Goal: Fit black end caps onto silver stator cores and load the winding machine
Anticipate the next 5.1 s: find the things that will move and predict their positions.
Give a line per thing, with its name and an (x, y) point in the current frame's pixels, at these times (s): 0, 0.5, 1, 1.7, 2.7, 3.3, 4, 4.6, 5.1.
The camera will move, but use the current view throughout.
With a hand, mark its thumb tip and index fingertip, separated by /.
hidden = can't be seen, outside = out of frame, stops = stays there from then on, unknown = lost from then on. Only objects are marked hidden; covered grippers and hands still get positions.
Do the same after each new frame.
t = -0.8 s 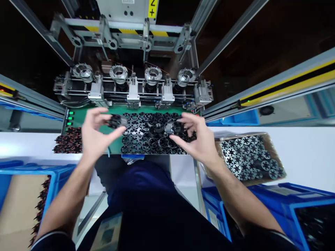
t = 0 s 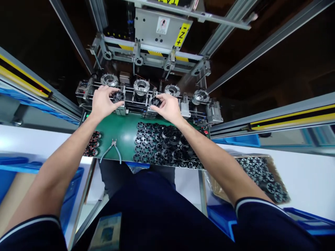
silver stator with black end caps: (118, 97) (135, 118) (176, 167) (172, 172) (119, 92) (119, 123) (95, 165) (94, 157) (96, 146)
silver stator with black end caps: (156, 102) (173, 129) (205, 170) (194, 176) (156, 100) (154, 118) (144, 79) (143, 82) (142, 84)
left hand: (125, 103)/(118, 92) (134, 113)/(127, 104) (172, 164)/(161, 137) (175, 168)/(167, 146) (125, 99)/(120, 88) (124, 128)/(121, 115) (100, 166)/(97, 154) (90, 159)/(99, 151) (98, 143)/(111, 141)
right hand: (151, 106)/(155, 98) (174, 126)/(165, 109) (211, 168)/(183, 141) (194, 175)/(180, 149) (149, 102)/(156, 95) (153, 123)/(155, 108) (141, 86)/(140, 75) (139, 93)/(141, 83) (100, 161)/(98, 144)

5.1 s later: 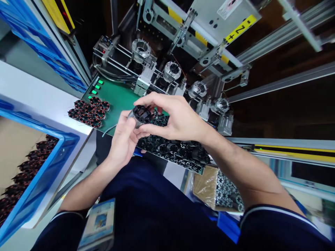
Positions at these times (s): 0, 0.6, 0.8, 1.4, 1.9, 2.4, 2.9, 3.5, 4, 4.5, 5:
silver stator with black end caps: (140, 115) (144, 38) (144, 41) (143, 43) (140, 47) (143, 41) stops
silver stator with black end caps: hidden hidden hidden hidden hidden hidden (184, 132) (187, 83) (187, 94) (238, 131) (267, 165)
silver stator with black end caps: hidden hidden hidden hidden hidden hidden (197, 140) (220, 110) (224, 112) (288, 163) (291, 182)
left hand: (133, 113)/(137, 117) (133, 121)/(134, 120) (133, 120)/(133, 120) (133, 121)/(133, 119) (133, 120)/(133, 119) (134, 117)/(133, 116) (188, 139)/(184, 135) (193, 95)/(186, 79) (194, 104)/(187, 88) (260, 126)/(229, 122) (325, 182)/(249, 152)
right hand: (134, 134)/(131, 115) (143, 48)/(144, 30) (138, 47)/(142, 39) (139, 49)/(141, 40) (136, 61)/(137, 39) (179, 93)/(178, 68) (189, 141)/(191, 131) (210, 110)/(217, 103) (218, 114)/(221, 104) (332, 183)/(278, 157) (325, 203)/(280, 158)

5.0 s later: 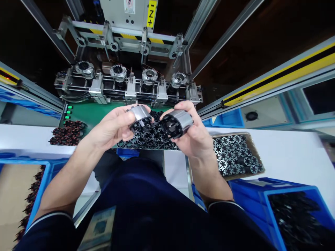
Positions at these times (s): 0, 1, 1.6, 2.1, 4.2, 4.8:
silver stator with black end caps: (140, 119) (131, 84) (130, 101) (107, 143) (151, 71) (150, 70)
silver stator with black end caps: (176, 123) (165, 88) (175, 82) (185, 69) hidden hidden
left hand: (140, 113)/(149, 114) (138, 93)/(132, 82) (136, 108)/(129, 99) (110, 146)/(104, 140) (95, 79)/(80, 58) unknown
right hand: (187, 129)/(173, 108) (157, 92)/(162, 84) (175, 79)/(173, 75) (177, 76)/(182, 65) (150, 79)/(149, 69) (145, 83)/(147, 66)

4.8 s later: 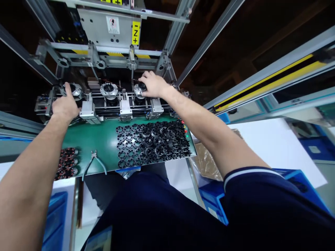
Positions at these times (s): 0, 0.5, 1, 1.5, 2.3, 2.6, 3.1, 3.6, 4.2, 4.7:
right hand: (139, 98)/(138, 81) (142, 100)/(141, 82) (169, 101)/(168, 84) (181, 104)/(182, 86) (184, 140)/(186, 135) (184, 139)/(186, 134) (184, 139)/(186, 133) (241, 181)/(232, 174) outside (326, 209)/(332, 211)

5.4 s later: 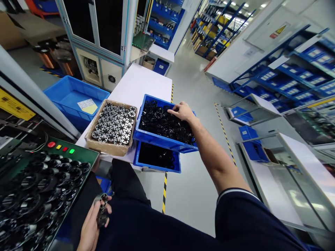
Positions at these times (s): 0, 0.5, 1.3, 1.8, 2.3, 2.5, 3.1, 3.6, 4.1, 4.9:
silver stator core: (104, 201) (99, 196) (112, 204) (110, 202) (92, 209) (92, 208) (94, 201) (99, 204) (81, 232) (85, 207)
silver stator core: (102, 218) (99, 213) (110, 221) (109, 218) (102, 222) (98, 224) (96, 218) (100, 222) outside (94, 220)
black plastic end cap: (176, 109) (179, 110) (175, 115) (166, 134) (108, 196) (105, 202) (100, 199) (105, 202) (92, 225) (87, 203)
black plastic end cap: hidden hidden hidden (172, 127) (121, 195) (118, 200) (114, 198) (118, 199) (111, 215) (97, 219)
left hand: (101, 198)/(106, 205) (99, 195)/(105, 196) (114, 204)/(120, 190) (108, 194)/(115, 197) (111, 204)/(106, 201) (91, 203)/(105, 197) (85, 198)/(107, 187) (91, 201)/(111, 188) (85, 230)/(98, 211) (73, 203)/(89, 195)
right hand: (167, 111)/(172, 112) (171, 111)/(174, 111) (164, 114)/(170, 116) (162, 126)/(162, 127) (103, 219)/(94, 194) (107, 218)/(94, 196) (103, 212)/(92, 197) (107, 217)/(97, 199) (95, 237)/(95, 214) (103, 231)/(93, 211)

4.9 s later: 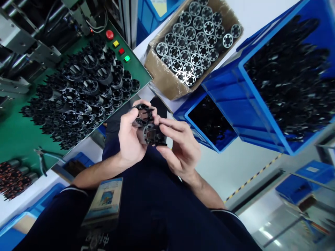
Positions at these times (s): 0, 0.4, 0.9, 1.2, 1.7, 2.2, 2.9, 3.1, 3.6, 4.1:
silver stator core: (142, 115) (152, 116) (151, 123) (149, 118) (146, 120) (143, 123) (141, 125) (139, 123) (146, 121) (150, 126)
silver stator core: (149, 134) (157, 137) (152, 143) (151, 139) (146, 152) (145, 144) (143, 136) (142, 135) (147, 135) (154, 141)
black plastic end cap: (146, 114) (163, 116) (159, 124) (154, 116) hidden hidden hidden hidden hidden hidden
black plastic end cap: (157, 135) (165, 137) (160, 143) (160, 138) hidden hidden hidden hidden hidden hidden
black plastic end cap: hidden hidden hidden hidden hidden hidden hidden (211, 121) (201, 116) (161, 126)
left hand: (136, 101)/(147, 107) (139, 95)/(161, 109) (141, 104)/(162, 116) (142, 101)/(158, 112) (148, 108)/(146, 111) unknown
right hand: (155, 148)/(160, 125) (163, 147)/(167, 131) (157, 151)/(160, 138) (149, 149)/(160, 130) (145, 161)/(147, 142) (201, 119)/(203, 114) (198, 121)/(201, 121) (202, 123)/(203, 117) (186, 127)/(215, 105) (160, 140)/(162, 126)

